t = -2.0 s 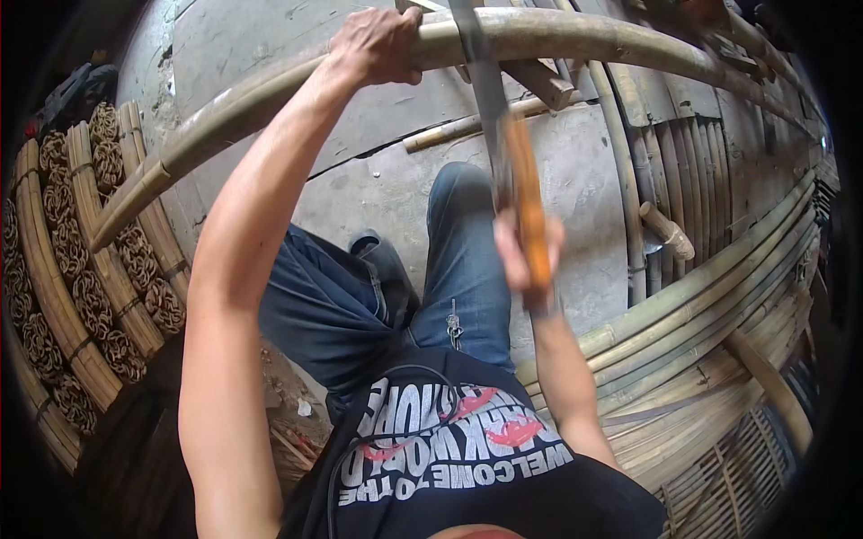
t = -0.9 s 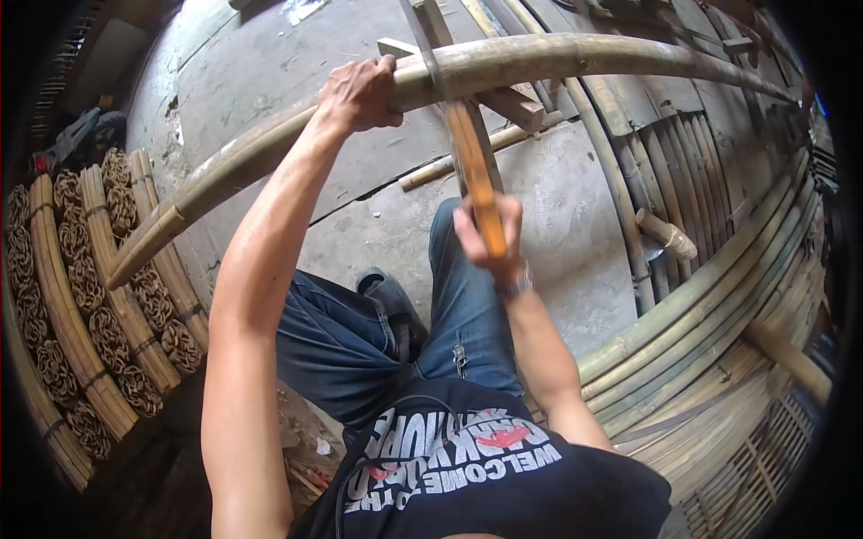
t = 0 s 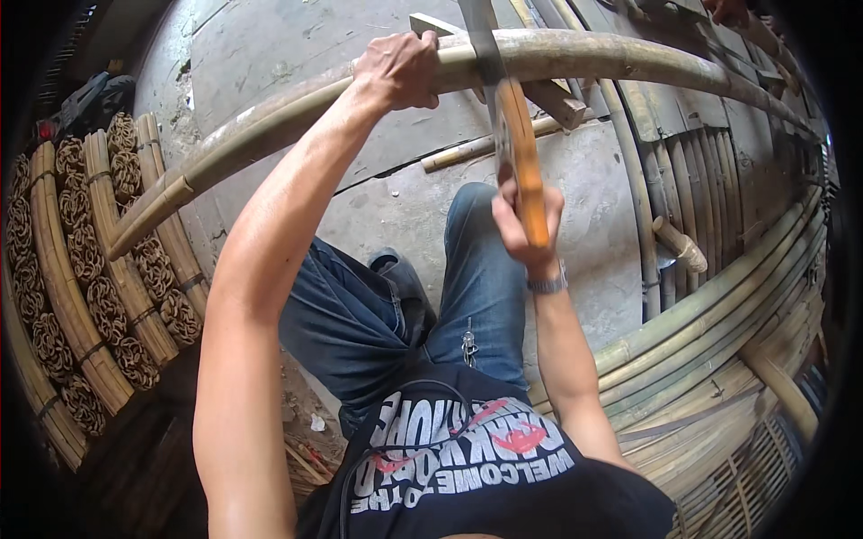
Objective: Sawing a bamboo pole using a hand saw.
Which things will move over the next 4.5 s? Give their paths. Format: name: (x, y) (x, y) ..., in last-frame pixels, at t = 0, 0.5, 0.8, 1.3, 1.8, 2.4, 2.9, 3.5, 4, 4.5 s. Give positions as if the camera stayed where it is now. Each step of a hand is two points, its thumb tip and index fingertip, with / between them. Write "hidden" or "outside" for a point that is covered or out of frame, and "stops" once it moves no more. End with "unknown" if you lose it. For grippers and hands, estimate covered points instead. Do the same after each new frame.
hand saw with orange handle: (504, 101) (521, 192) (502, 101) (519, 167) (525, 224) (505, 92) (501, 116) (522, 215) (530, 201) (538, 181)
long thick bamboo pole: (593, 54) (603, 52) (600, 55) (593, 51) (589, 56) (614, 56) stops
thin bamboo measuring strip: (256, 146) (251, 148) (257, 146) (249, 148) (249, 150) (248, 147) (245, 142) (244, 146) (241, 148) (263, 129)
left hand: (429, 87)/(422, 43) (424, 90)/(418, 42) (426, 86)/(418, 43) (426, 96)/(420, 53) (424, 92)/(416, 46) (425, 95)/(417, 50) (427, 89)/(419, 46) (425, 88)/(418, 45) (423, 89)/(416, 43) (459, 87)/(435, 57)
right hand: (497, 196)/(510, 208) (516, 283)/(528, 290) (498, 201)/(510, 211) (515, 253)/(523, 264) (529, 331)/(540, 340) (511, 203)/(524, 213) (502, 238)/(515, 245) (522, 338)/(527, 340) (536, 317)/(542, 318) (540, 302)/(550, 289)

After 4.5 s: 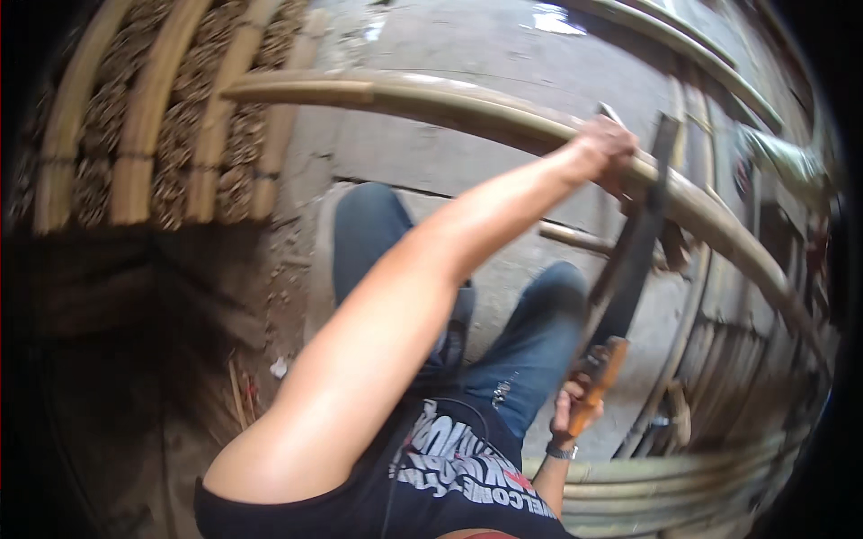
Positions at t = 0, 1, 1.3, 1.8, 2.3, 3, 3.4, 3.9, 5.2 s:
hand saw with orange handle: (623, 296) (606, 295) (611, 285) (609, 288) (610, 285) (612, 287) (616, 285) (632, 276) (607, 292)
long thick bamboo pole: (728, 240) (727, 236) (735, 242) (728, 236) (730, 236) (730, 237) (722, 230) (713, 220) (728, 237)
thin bamboo measuring strip: (452, 110) (459, 115) (469, 114) (456, 108) (464, 102) (464, 105) (449, 104) (450, 103) (472, 109)
left hand: (616, 192)/(612, 158) (448, 118)/(452, 78) (468, 126)/(482, 85) (450, 117)/(456, 80) (448, 105)/(460, 82) (451, 112)/(467, 89) (442, 111)/(459, 87) (460, 116)/(473, 91) (556, 164)/(592, 120)
right hand: (569, 389)/(581, 384) (551, 386)/(556, 393) (552, 383)/(557, 389) (554, 384)/(559, 389) (551, 384)/(555, 389) (559, 387)/(564, 393) (561, 386)/(567, 384) (565, 388)/(580, 383) (555, 384)/(560, 391)

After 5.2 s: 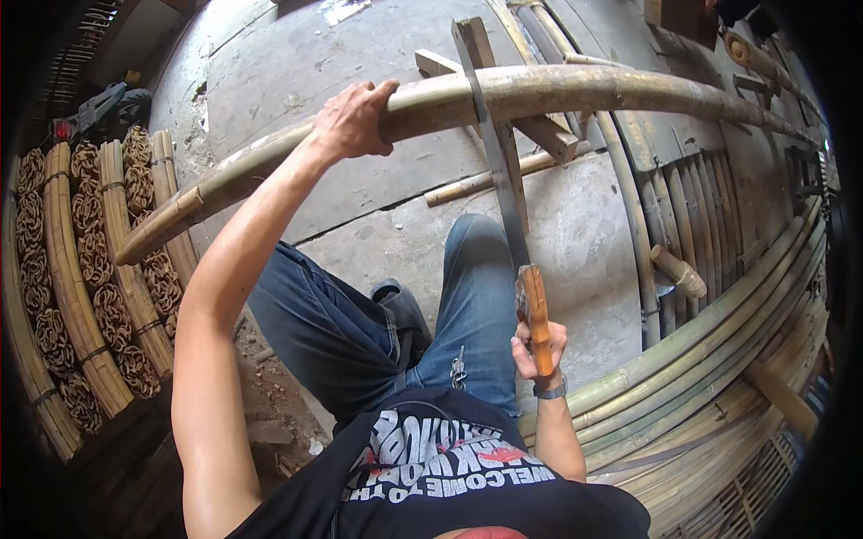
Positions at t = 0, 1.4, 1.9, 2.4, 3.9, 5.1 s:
hand saw with orange handle: (514, 222) (510, 228) (509, 219) (497, 156) (515, 236) (510, 227)
right hand: (515, 337)/(525, 340) (510, 326)/(518, 338) (505, 319)/(515, 335) (494, 263)/(504, 273) (508, 325)/(515, 334) (504, 314)/(515, 325)

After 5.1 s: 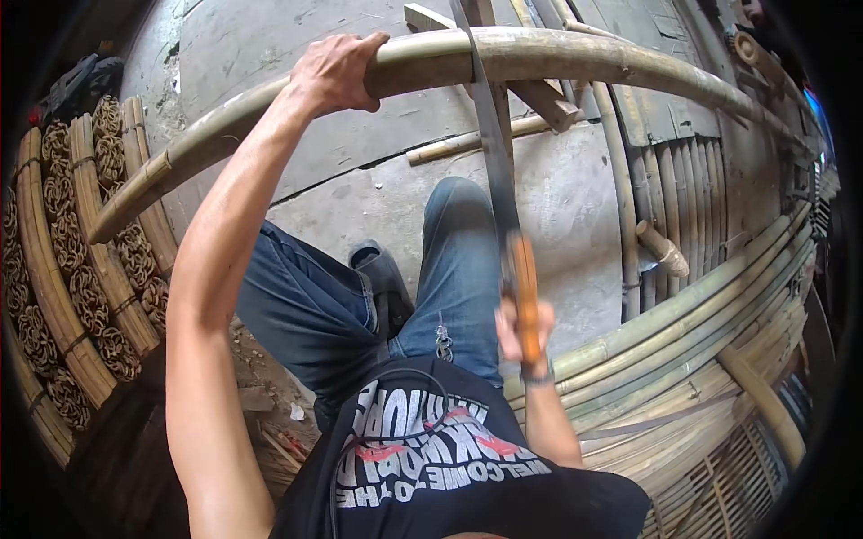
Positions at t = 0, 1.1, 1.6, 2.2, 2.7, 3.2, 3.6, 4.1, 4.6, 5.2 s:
hand saw with orange handle: (503, 195) (497, 193) (498, 172) (502, 149) (492, 201) (492, 121) (495, 110) (504, 121) (485, 205) (487, 80)
long thick bamboo pole: (607, 61) (598, 58) (593, 55) (600, 61) (586, 56) (595, 61) (595, 63) (603, 63) (597, 56) (626, 65)
thin bamboo measuring strip: (256, 108) (254, 111) (248, 112) (259, 108) (246, 119) (264, 110) (266, 105) (269, 101) (242, 119) (266, 109)
left hand: (370, 96)/(385, 37) (375, 94)/(390, 36) (368, 95)/(384, 36) (380, 93)/(391, 36) (359, 103)/(374, 41) (373, 107)/(387, 47) (376, 94)/(397, 34) (383, 93)/(401, 34) (359, 109)/(369, 50) (379, 105)/(392, 46)
right hand: (493, 285)/(504, 297) (495, 277)/(502, 289) (492, 233)/(499, 240) (488, 232)/(498, 245) (489, 307)/(496, 313) (484, 199)/(489, 208) (477, 185)/(485, 185) (486, 207)/(493, 211) (485, 307)/(496, 319) (481, 179)/(493, 192)

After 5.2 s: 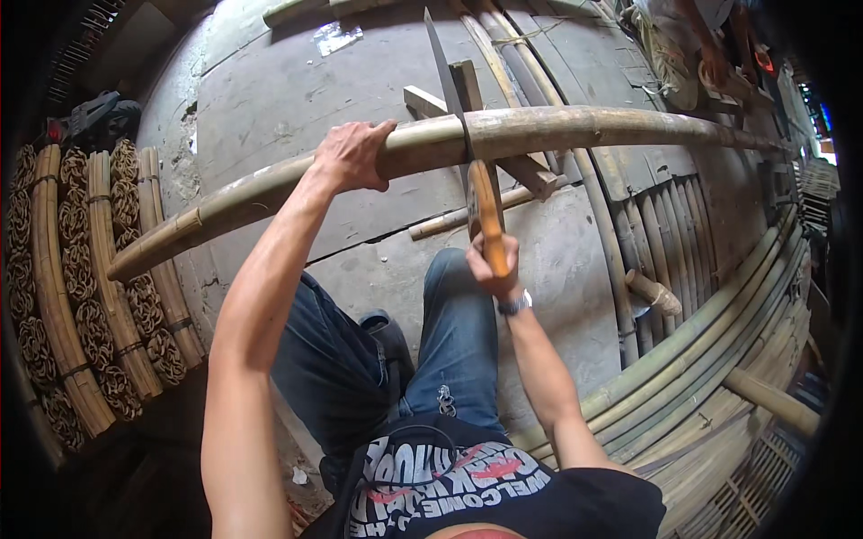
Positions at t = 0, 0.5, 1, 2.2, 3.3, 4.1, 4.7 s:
hand saw with orange handle: (473, 155) (481, 214) (481, 250) (473, 229) (507, 272) (575, 321) (548, 254)
short thick bamboo section: hidden hidden hidden (287, 190) (287, 173) (297, 212) (304, 237)
thin bamboo measuring strip: (276, 181) (268, 180) (267, 186) (275, 194) (250, 197) (273, 235) (303, 252)
left hand: (379, 182)/(389, 126) (383, 181)/(395, 124) (369, 180)/(376, 122) (370, 183)/(377, 127) (346, 156)/(343, 97) (362, 208)/(363, 146) (386, 238)/(390, 190)
right hand: (472, 247)/(483, 258) (480, 297)/(491, 303) (486, 339)/(496, 347) (484, 321)/(492, 331) (541, 368)/(553, 371) (533, 370)/(543, 349) (425, 222)/(411, 197)

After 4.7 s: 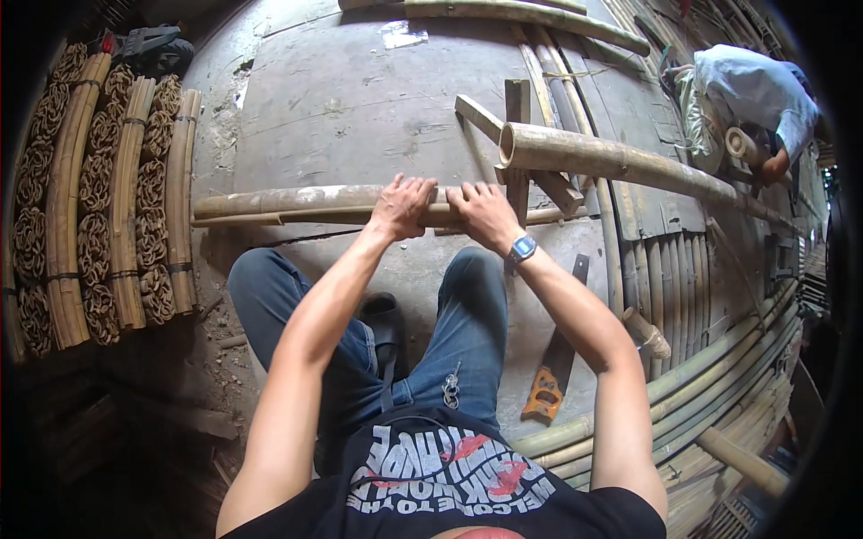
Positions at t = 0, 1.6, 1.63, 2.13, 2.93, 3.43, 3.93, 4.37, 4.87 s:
long thick bamboo pole: (634, 163) (634, 163) (634, 163) (634, 163) (634, 163) (634, 163) (634, 163) (636, 166) (484, 150)
short thick bamboo section: (344, 199) (321, 141) (336, 146) (341, 112) (390, 12) stops
thin bamboo measuring strip: (337, 214) (270, 253) (286, 249) (289, 276) (362, 184) (490, 175) (606, 255) (563, 232) (537, 220)
left hand: (418, 223)/(433, 179) (334, 114)/(306, 143) (348, 120)/(324, 149) (308, 84)/(317, 91) (301, 101)/(339, 73) (386, 141)/(397, 136) (538, 215)/(521, 189) (531, 159)/(508, 125) (236, 178)/(237, 142)
right hand: (459, 214)/(452, 188) (522, 306)/(540, 303) (528, 306)/(545, 304) (532, 312)/(548, 308) (572, 285)/(587, 287) (684, 253)/(707, 238) (723, 294)/(722, 291) (692, 308)/(689, 307) (686, 293)/(682, 287)

